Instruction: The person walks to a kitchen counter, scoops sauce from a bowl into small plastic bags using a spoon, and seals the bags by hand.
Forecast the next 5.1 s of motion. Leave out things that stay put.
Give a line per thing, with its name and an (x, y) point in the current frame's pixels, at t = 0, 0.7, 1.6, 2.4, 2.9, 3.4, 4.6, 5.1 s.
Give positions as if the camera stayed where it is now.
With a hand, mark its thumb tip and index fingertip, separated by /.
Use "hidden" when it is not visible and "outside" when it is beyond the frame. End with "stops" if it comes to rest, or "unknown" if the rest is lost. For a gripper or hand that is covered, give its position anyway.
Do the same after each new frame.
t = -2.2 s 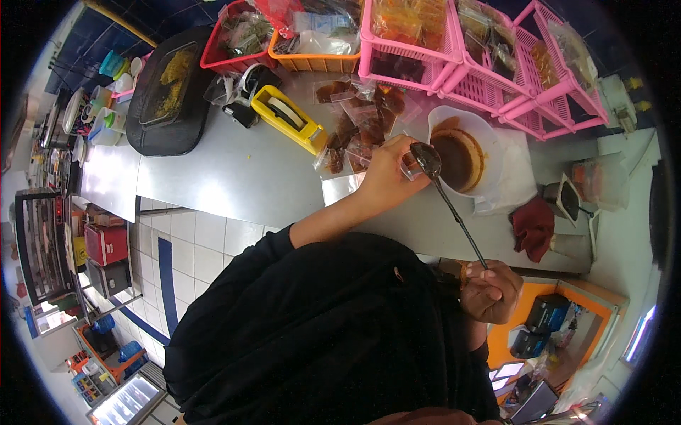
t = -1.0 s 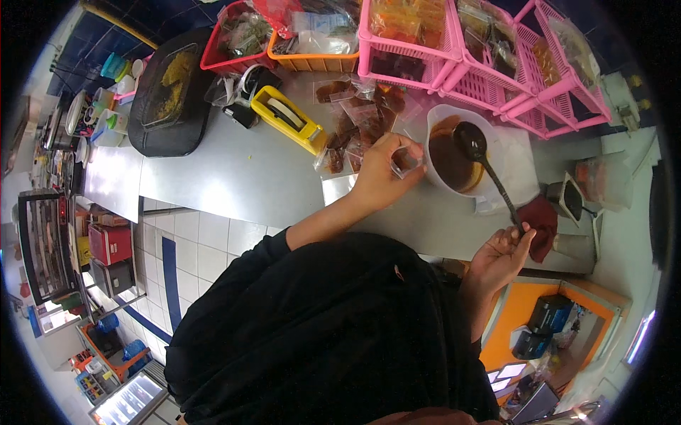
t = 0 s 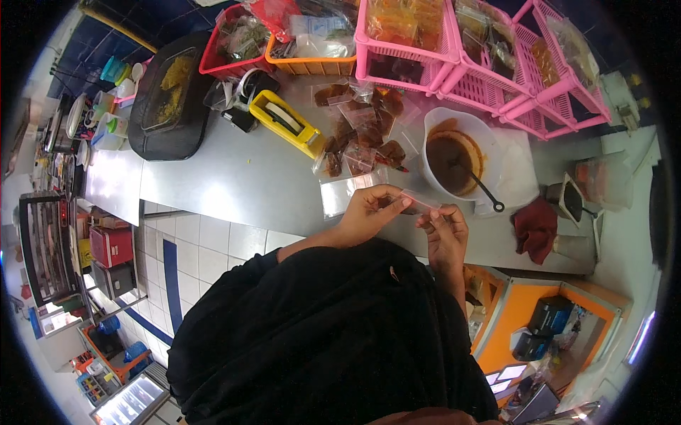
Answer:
small clear zip bag: (418, 204) (397, 220) hidden hidden hidden hidden hidden hidden
small clear zip bag: hidden hidden hidden (387, 203) (404, 210) (392, 220) (396, 216) (396, 221)
left hand: (404, 203)/(408, 202) (394, 223)/(398, 219) (368, 212)/(365, 172) (371, 218)/(371, 178) (383, 210)/(390, 195) (393, 224)/(386, 225) (395, 223)/(387, 226) (394, 222)/(395, 206)
right hand: (436, 212)/(436, 212) (407, 227)/(409, 224) (398, 199)/(397, 189) (397, 206)/(401, 208) (428, 203)/(429, 205) (403, 222)/(409, 217) (403, 223)/(409, 217) (404, 226)/(404, 212)

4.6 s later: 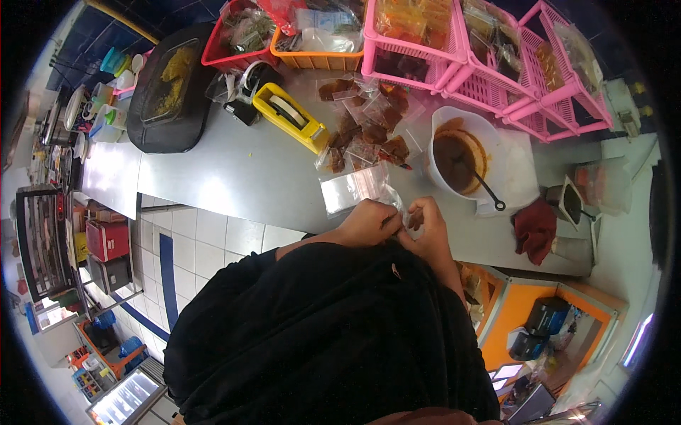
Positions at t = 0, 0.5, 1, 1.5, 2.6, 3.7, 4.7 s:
black long-handled ladle: (480, 181) (480, 181) (481, 181) (472, 188) (471, 177) (445, 199) (468, 187)
small clear zip bag: (400, 214) (400, 219) (403, 212) (395, 202) (401, 166) (405, 159) (408, 162)
left hand: (399, 220)/(391, 224) (399, 219)/(400, 203) (410, 217)/(414, 203) (403, 206)/(407, 190) (413, 171)/(408, 153) (411, 168)/(413, 147) (420, 169)/(419, 146)
right hand: (408, 221)/(413, 215) (408, 224)/(409, 210) (493, 200)/(499, 200) (504, 199)/(494, 195) (516, 222)/(506, 212) (484, 276)/(484, 261) (516, 238)/(507, 226)

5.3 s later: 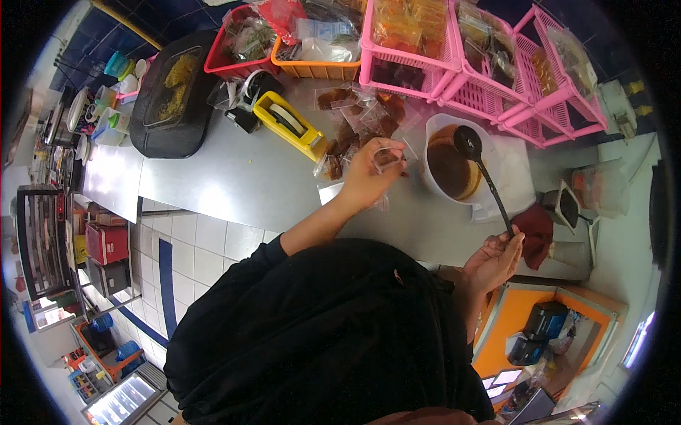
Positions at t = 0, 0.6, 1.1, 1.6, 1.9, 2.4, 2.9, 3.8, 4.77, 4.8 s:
black long-handled ladle: (488, 182) (473, 186) stops
small clear zip bag: (388, 163) (399, 225) (406, 215) (410, 232) (399, 238) hidden hidden hidden hidden hidden
stack of empty clear zip bags: (344, 195) (344, 195) (344, 195) (344, 195) (344, 195) (358, 192) (372, 201) (370, 199) (348, 195) (348, 195)
left hand: (401, 166)/(401, 150) (408, 230)/(418, 195) (402, 207)/(406, 208) (403, 222)/(406, 221) (390, 230)/(392, 230) (372, 213)/(369, 174) (377, 227)/(387, 191) (380, 224)/(384, 185) (390, 216)/(389, 217) (390, 217)/(389, 218)
right hand: (523, 240)/(515, 227) (420, 221)/(423, 216) (429, 221)/(429, 220) (417, 227)/(417, 226) (405, 235)/(406, 235) (396, 206)/(394, 195) (395, 212)/(399, 206) (408, 205)/(409, 202) (407, 214)/(414, 208) (398, 221)/(404, 213)

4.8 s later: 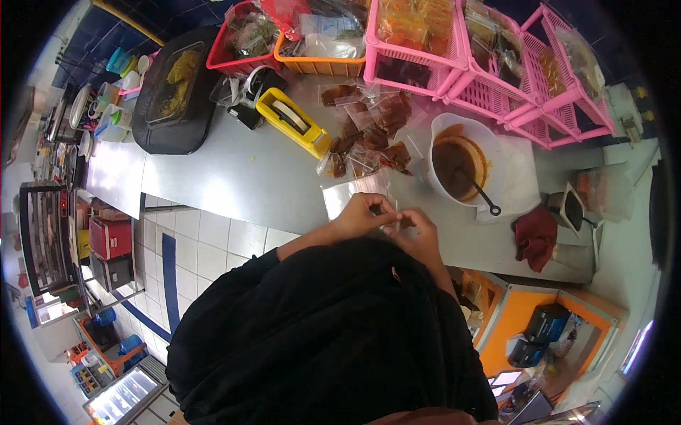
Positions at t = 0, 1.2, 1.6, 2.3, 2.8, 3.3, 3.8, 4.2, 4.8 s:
black long-handled ladle: (477, 187) (477, 187) (477, 187) (473, 190) (475, 183) (474, 181) (461, 192) (455, 197) (445, 203)
small clear zip bag: (390, 216) (403, 224) (408, 225) (395, 214) (393, 212) (392, 193) (402, 168) stops
left hand: (394, 217)/(393, 217) (397, 225)/(385, 222) (403, 220)/(409, 202) (399, 221)/(403, 199) (400, 217)/(403, 202) (401, 201)/(401, 186) (414, 174)/(414, 157) (419, 177)/(417, 159) (419, 174)/(417, 152)
right hand: (402, 221)/(408, 213) (403, 228)/(402, 221) (405, 224)/(407, 213) (496, 198)/(490, 199) (512, 213)/(503, 208) (509, 222)/(500, 214) (512, 236)/(499, 228) (512, 257)/(502, 242) (492, 283)/(490, 261)

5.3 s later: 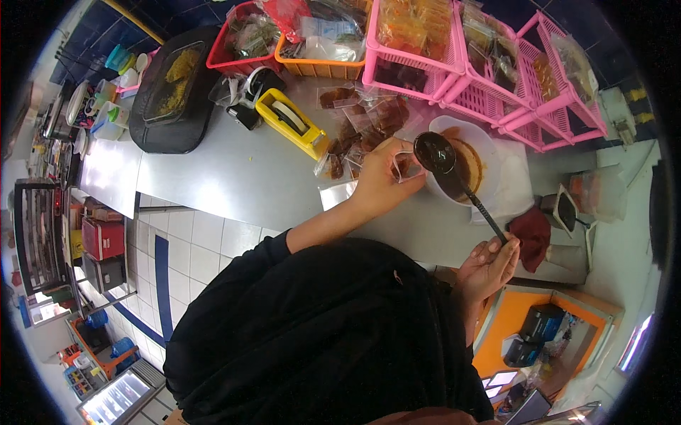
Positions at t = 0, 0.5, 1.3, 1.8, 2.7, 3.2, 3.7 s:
small clear zip bag: (408, 168) (409, 170) (402, 200) (401, 213) (400, 228) hidden hidden
stack of empty clear zip bags: (339, 194) (339, 194) (339, 194) (339, 194) (339, 194) (339, 194) (354, 194)
dark red cloth: (531, 237) (531, 237) (531, 237) (531, 237) (531, 237) (531, 232) (515, 256)
left hand: (424, 175)/(420, 154) (420, 176)/(422, 155) (408, 191)/(421, 170) (396, 210)/(400, 203) (395, 224)/(397, 223) (380, 149)/(382, 132) (385, 197)/(386, 172)
right hand: (517, 248)/(507, 237) (511, 240)/(503, 230) (432, 221)/(442, 209) (415, 216)/(415, 214) (405, 228)/(406, 227) (525, 232)/(537, 233) (501, 262)/(502, 264)

